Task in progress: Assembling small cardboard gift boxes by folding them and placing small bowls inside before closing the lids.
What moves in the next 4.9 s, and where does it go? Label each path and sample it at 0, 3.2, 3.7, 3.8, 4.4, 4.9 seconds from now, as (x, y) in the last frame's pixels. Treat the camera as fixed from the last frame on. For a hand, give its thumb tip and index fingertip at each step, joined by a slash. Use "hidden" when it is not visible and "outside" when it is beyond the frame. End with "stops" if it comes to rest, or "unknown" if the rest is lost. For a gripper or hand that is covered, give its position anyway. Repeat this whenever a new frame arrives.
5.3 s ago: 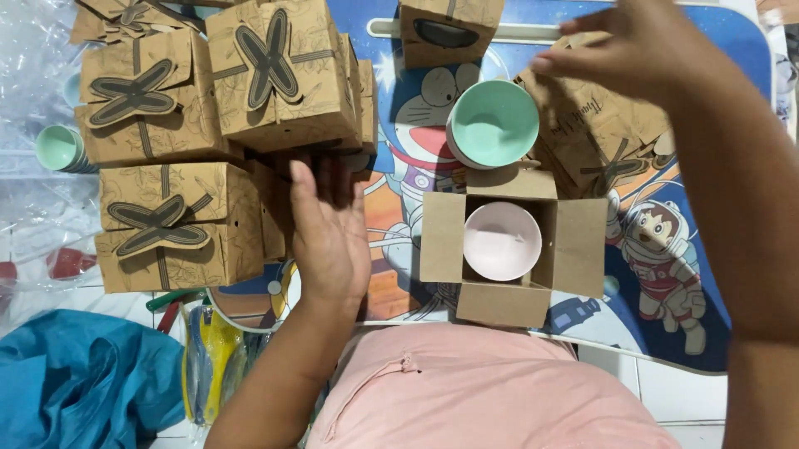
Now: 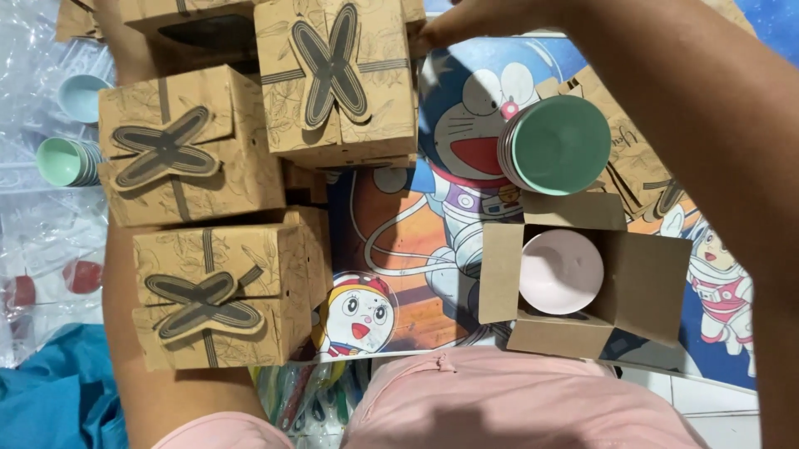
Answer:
right hand: (429, 50)/(429, 27) (454, 39)/(408, 8) unknown

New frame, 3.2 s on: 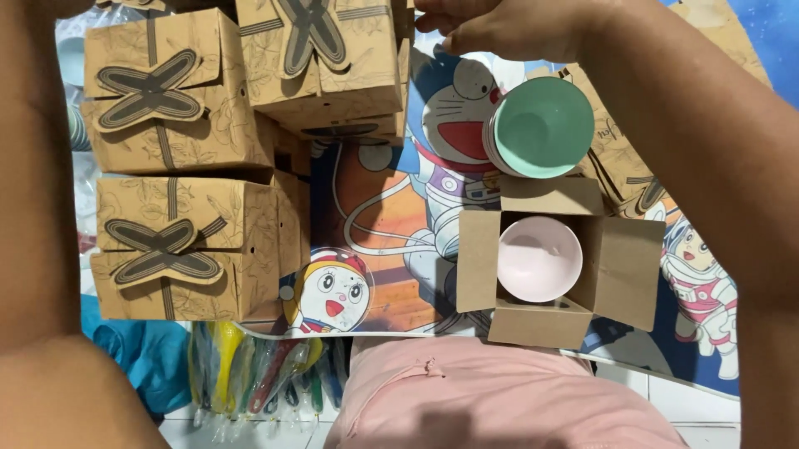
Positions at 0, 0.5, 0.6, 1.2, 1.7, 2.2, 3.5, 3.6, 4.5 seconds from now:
cardboard gift box with pink bowl: (547, 263) (547, 263) (547, 263) (552, 291) (559, 297) (553, 290) (555, 278) stops
stack of bowls with mint green top: (541, 128) (541, 128) (541, 128) (541, 128) (544, 150) (531, 52) (540, 62) stops

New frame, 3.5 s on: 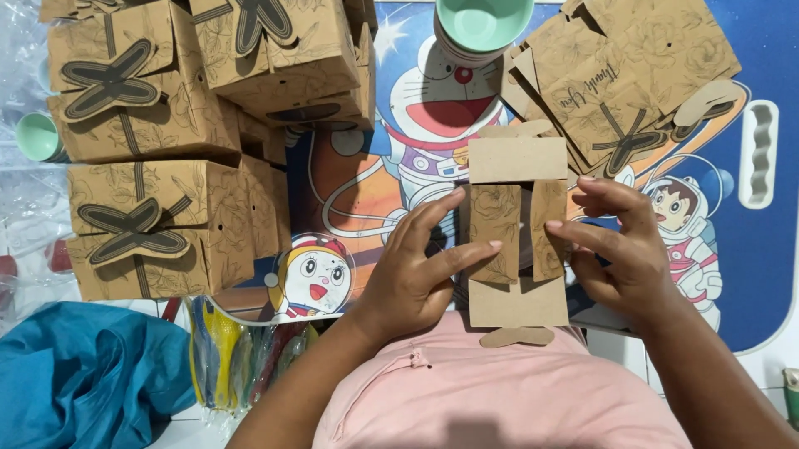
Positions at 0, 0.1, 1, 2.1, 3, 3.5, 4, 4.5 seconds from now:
left hand: (435, 269)/(493, 245) (437, 270)/(494, 244) (478, 255)/(469, 211) (508, 251)/(506, 203) (504, 246)/(508, 233) (497, 244)/(504, 237) (490, 233)/(492, 227) (486, 229)/(487, 227)
right hand: (582, 236)/(554, 226) (566, 237)/(548, 229) (590, 253)/(551, 236) (588, 251)/(564, 236) (575, 244)/(582, 236) (548, 239)/(530, 225) (553, 235)/(546, 225) (536, 247)/(539, 236)

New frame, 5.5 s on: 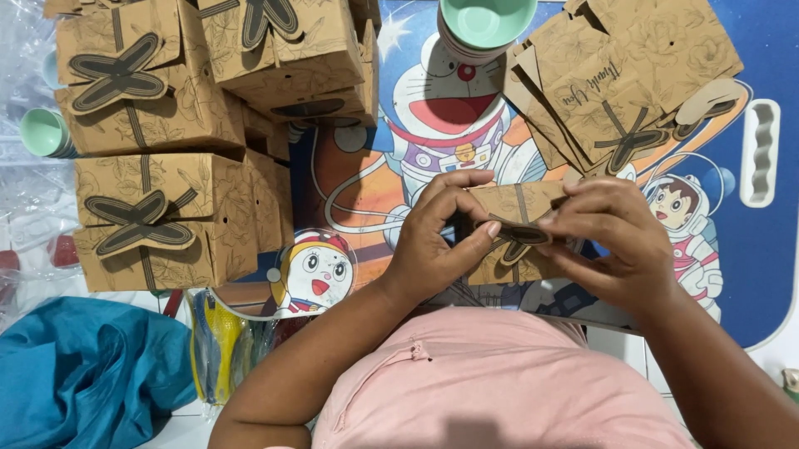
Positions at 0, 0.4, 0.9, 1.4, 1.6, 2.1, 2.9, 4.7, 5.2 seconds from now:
left hand: (492, 226)/(484, 223) (492, 224)/(476, 222) (492, 222)/(483, 194) (497, 228)/(500, 191) (496, 226)/(506, 201) (494, 257)/(509, 250) (475, 217)/(477, 159) (340, 166)/(283, 136) (342, 146)/(277, 112)
right hand: (540, 246)/(549, 229) (530, 252)/(545, 244) (553, 258)/(569, 234) (550, 265)/(556, 260) (546, 266)/(547, 261) (542, 244)/(549, 209) (553, 245)/(579, 164) unknown

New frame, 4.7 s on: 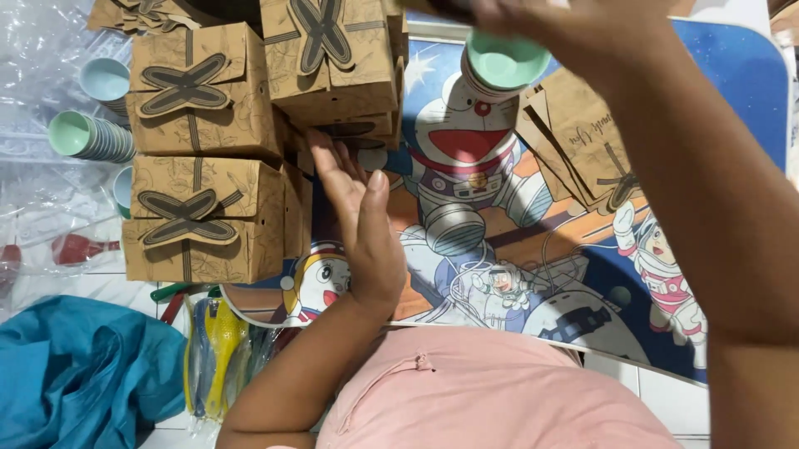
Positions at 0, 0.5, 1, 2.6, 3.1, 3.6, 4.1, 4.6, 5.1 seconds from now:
foldable cardboard Thank You box: (593, 131) (593, 131) (593, 131) (634, 112) (648, 117) (653, 120) (693, 108) (559, 182) (545, 197)
left hand: (373, 181)/(319, 151) (377, 163)/(318, 129) (435, 220)/(397, 162) unknown

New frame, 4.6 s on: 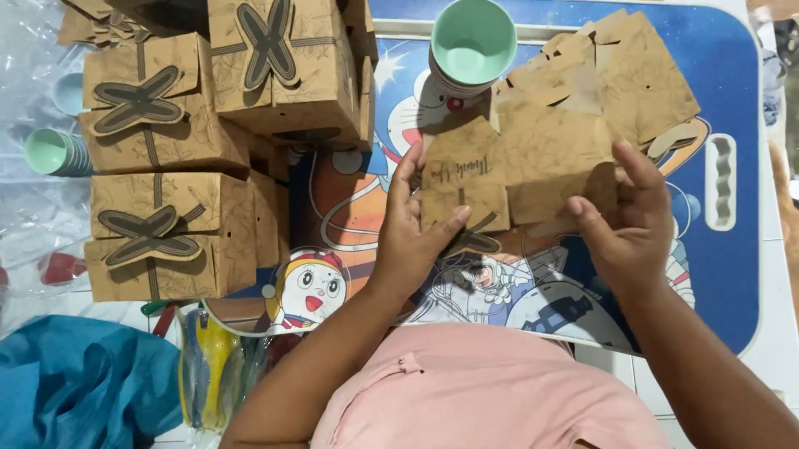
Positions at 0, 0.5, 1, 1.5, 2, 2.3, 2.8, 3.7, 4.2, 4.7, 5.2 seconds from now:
foldable cardboard Thank You box: (518, 168) (506, 184) (492, 194) (501, 210) (515, 203) (517, 199) (525, 211) (437, 189) (451, 186) (484, 208) (510, 238)
left hand: (466, 210)/(418, 144) (450, 223)/(446, 173) (419, 203)/(398, 155) (455, 222)/(405, 154) (507, 266)/(418, 162) (499, 270)/(423, 180) (489, 291)/(435, 173) (434, 244)/(405, 179) (467, 267)/(413, 169) (488, 278)/(447, 202) (501, 304)/(487, 221)
right hand: (575, 204)/(619, 152) (574, 185)/(586, 134) (555, 197)/(556, 176) (563, 205)/(559, 213) (554, 231)/(561, 235) (527, 252)/(549, 202) (547, 283)/(561, 156) (538, 229)/(549, 142) (551, 214)/(545, 151) (548, 220)/(544, 176) (554, 299)/(581, 194)

